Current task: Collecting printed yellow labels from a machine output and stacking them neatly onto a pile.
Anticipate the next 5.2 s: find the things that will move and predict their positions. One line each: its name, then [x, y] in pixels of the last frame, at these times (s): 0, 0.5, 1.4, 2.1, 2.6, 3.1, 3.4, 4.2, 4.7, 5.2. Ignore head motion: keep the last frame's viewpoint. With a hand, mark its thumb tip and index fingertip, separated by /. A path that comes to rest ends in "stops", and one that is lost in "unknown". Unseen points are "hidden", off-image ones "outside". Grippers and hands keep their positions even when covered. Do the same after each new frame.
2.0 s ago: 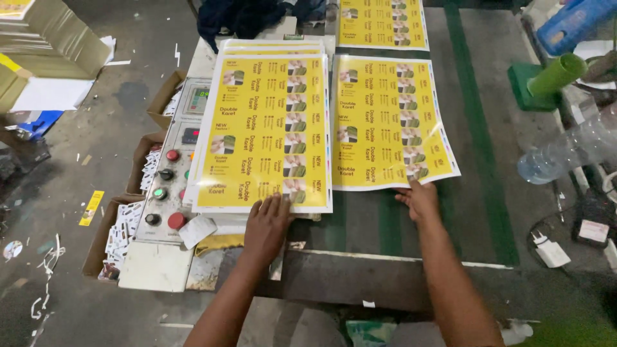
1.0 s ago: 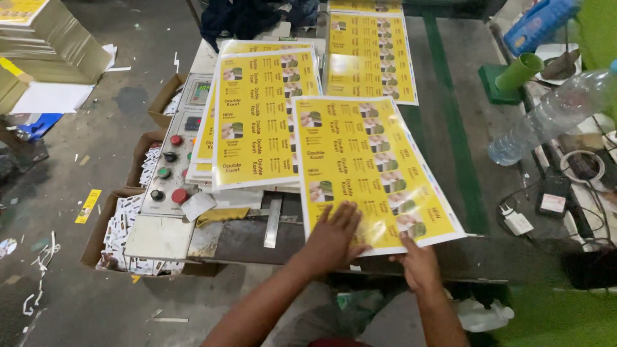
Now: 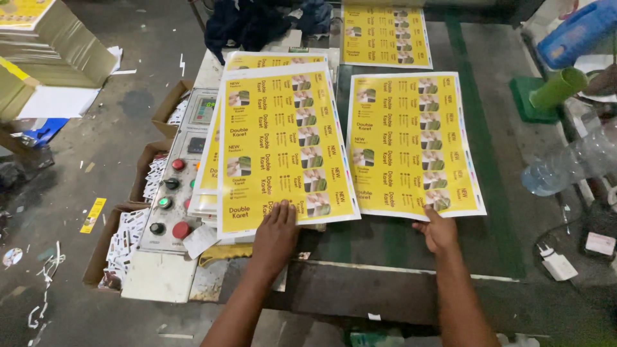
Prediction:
yellow printed label sheet: [410, 143] [393, 85] [403, 72] [403, 72] [403, 72] [403, 72] hidden hidden hidden hidden
yellow printed label sheet: [280, 147] [282, 140] [413, 223] [406, 141] [391, 93] [385, 48] stops
yellow printed label sheet: hidden hidden [297, 187] [286, 176] [260, 164] [279, 198] [325, 217] [407, 151] [401, 99] [388, 62]
yellow printed label sheet: hidden hidden hidden hidden hidden hidden [248, 255] [245, 188] [260, 174] [256, 193]
left hand: [297, 228]/[291, 204] [293, 226]/[288, 204] [319, 234]/[313, 213] [270, 225]/[239, 197] [272, 262]/[260, 227] [305, 272]/[307, 251] [347, 297]/[340, 270] [261, 240]/[253, 210] [264, 266]/[245, 230] [293, 272]/[260, 234]
right hand: [428, 205]/[432, 200] [411, 136]/[408, 136] [458, 297]/[454, 291] [430, 209]/[433, 204] [407, 142]/[405, 141] [356, 263]/[351, 242] [401, 263]/[397, 255] [458, 214]/[463, 206] [428, 147]/[424, 145] [348, 236]/[348, 225]

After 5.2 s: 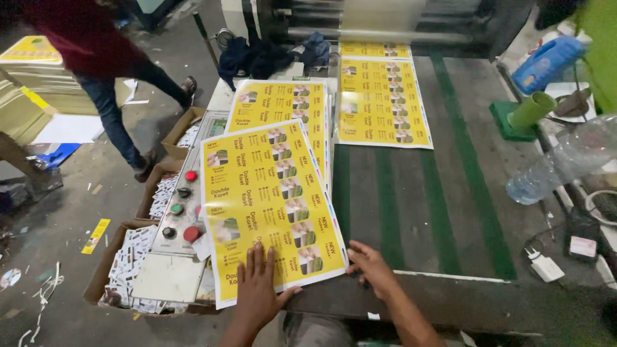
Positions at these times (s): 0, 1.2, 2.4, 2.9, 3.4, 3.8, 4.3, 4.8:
yellow printed label sheet: [270, 207] [398, 156] [379, 61] [379, 61] [379, 61] [379, 61] [379, 61] hidden
yellow printed label sheet: [280, 106] [287, 144] [389, 222] [408, 208] [391, 133] [400, 96] stops
yellow printed label sheet: hidden hidden [282, 148] [283, 155] [285, 143] [284, 138] [354, 175] [395, 167]
left hand: [300, 288]/[269, 250] [308, 226]/[292, 203] [372, 280]/[362, 241] [317, 220]/[302, 198] [299, 217]/[298, 204] [297, 222]/[296, 204] [378, 255]/[373, 236] [334, 238]/[319, 219]
right hand: [350, 252]/[351, 244] [428, 209]/[430, 209] [428, 284]/[427, 276] [440, 265]/[440, 261] [412, 179]/[408, 188] [366, 238]/[358, 234] [372, 237]/[369, 253] [437, 222]/[431, 221]

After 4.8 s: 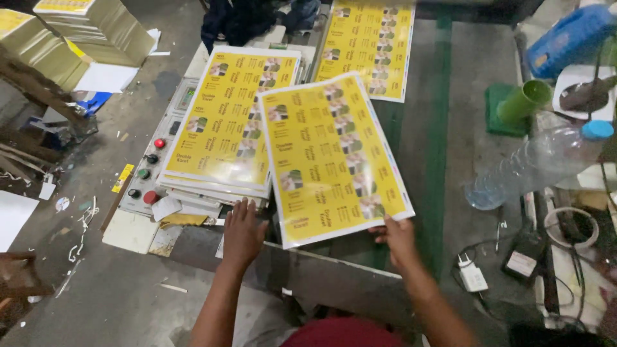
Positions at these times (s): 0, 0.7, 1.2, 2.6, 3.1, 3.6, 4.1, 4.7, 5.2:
yellow printed label sheet: [333, 159] [368, 130] [352, 89] [357, 23] outside outside hidden hidden hidden
yellow printed label sheet: [229, 116] [229, 116] [232, 127] [234, 142] [334, 87] [353, 89] [359, 48] hidden hidden
yellow printed label sheet: hidden hidden hidden [238, 65] [238, 65] [232, 122] [231, 117] [278, 153] [371, 151]
left hand: [266, 225]/[252, 204] [260, 203]/[242, 174] [256, 206]/[249, 196] [262, 215]/[260, 210] [368, 174]/[369, 152] [264, 211]/[224, 193] [253, 200]/[247, 186] [337, 220]/[339, 208] [278, 192]/[268, 182]
right hand: [389, 217]/[386, 214] [398, 192]/[397, 190] [374, 147]/[374, 148] [357, 76]/[370, 64] [383, 163]/[380, 161] [393, 146]/[390, 145] [378, 114]/[390, 113] [350, 217]/[346, 190] [416, 184]/[413, 183]

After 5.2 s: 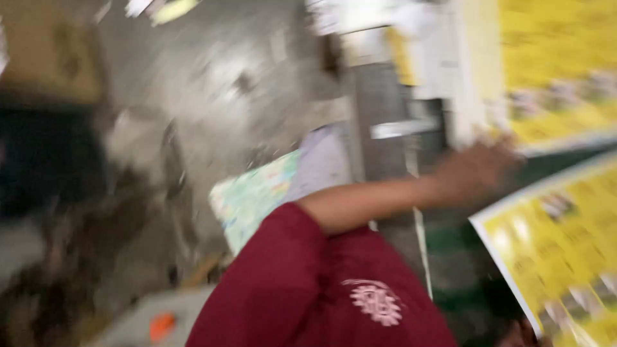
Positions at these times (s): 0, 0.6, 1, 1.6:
yellow printed label sheet: [564, 260] outside outside outside
yellow printed label sheet: [554, 63] [554, 63] outside outside
left hand: [494, 182]/[507, 165] [522, 173]/[545, 122] [487, 155]/[504, 132] [465, 147]/[491, 137]
right hand: [530, 321]/[526, 312] [577, 312]/[579, 314] outside [600, 222]/[600, 208]

